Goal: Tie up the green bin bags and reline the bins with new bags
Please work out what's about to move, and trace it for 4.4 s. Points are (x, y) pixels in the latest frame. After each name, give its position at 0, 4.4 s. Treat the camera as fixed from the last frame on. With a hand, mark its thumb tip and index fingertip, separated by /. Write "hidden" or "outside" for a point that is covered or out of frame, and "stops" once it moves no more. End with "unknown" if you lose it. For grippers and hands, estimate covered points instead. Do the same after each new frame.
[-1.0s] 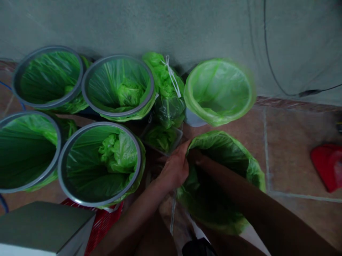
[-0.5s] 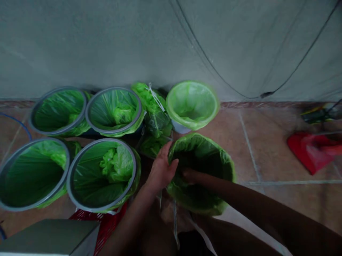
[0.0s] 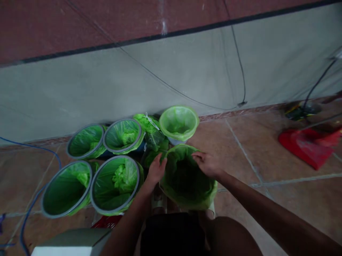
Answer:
left hand: (165, 158)/(164, 153) (183, 154)/(182, 144)
right hand: (193, 159)/(190, 161) (205, 152)/(202, 154)

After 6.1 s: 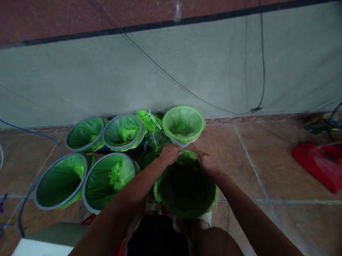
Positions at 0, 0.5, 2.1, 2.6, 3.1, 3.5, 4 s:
brown bucket: (186, 185) (190, 181) (223, 163) (235, 130) (226, 125) (227, 124) (231, 128)
green bin liner: (186, 183) (190, 180) (224, 161) (236, 125) (228, 119) (229, 119) (232, 123)
right hand: (198, 157)/(196, 153) (212, 168)/(217, 162) unknown

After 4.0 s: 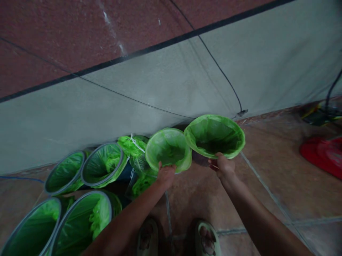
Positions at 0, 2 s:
brown bucket: (214, 142) (152, 167)
green bin liner: (214, 136) (150, 160)
small white bin with green liner: (168, 151) (140, 169)
left hand: (172, 174)/(174, 172) (73, 201)/(78, 202)

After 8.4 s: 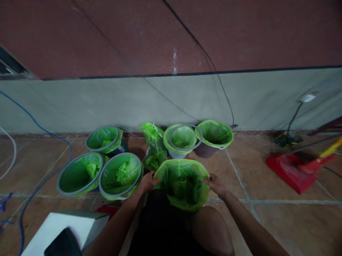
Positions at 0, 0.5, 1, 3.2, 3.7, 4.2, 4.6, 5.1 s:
dark blue bin: (182, 189) (185, 206) (188, 208) (184, 199) stops
green bin bag with crumpled contents: (182, 184) (183, 187) (183, 186) (183, 189) (184, 192) (180, 193) (187, 185) (194, 188)
left hand: (159, 179)/(157, 177) (159, 185)/(158, 182) (176, 214)/(179, 211) (163, 176)/(163, 170) (186, 180)/(181, 167) (172, 165)/(172, 166) (173, 167)/(172, 167) (170, 171)/(170, 170)

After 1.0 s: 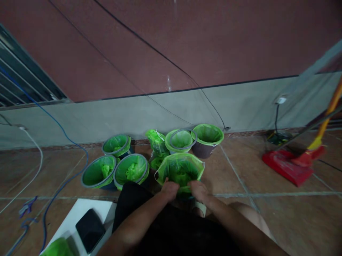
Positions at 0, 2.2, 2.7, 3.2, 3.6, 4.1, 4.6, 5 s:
dark blue bin: (181, 178) (177, 172) stops
green bin bag with crumpled contents: (181, 173) (181, 176) (182, 179) (179, 179) (183, 171) (188, 172) (189, 168) (188, 169)
left hand: (176, 194)/(178, 192) (165, 167)/(165, 163) (182, 169)/(179, 159) (171, 158)/(172, 159) (172, 160)/(172, 161) (170, 163)/(171, 163) (167, 159)/(168, 159) (160, 155)/(161, 155)
right hand: (185, 185)/(187, 188) (185, 156)/(184, 154) (195, 173)/(204, 163) (192, 184)/(190, 171) (190, 163)/(191, 159) (201, 154)/(202, 153) (210, 152)/(210, 152) (219, 161)/(215, 158)

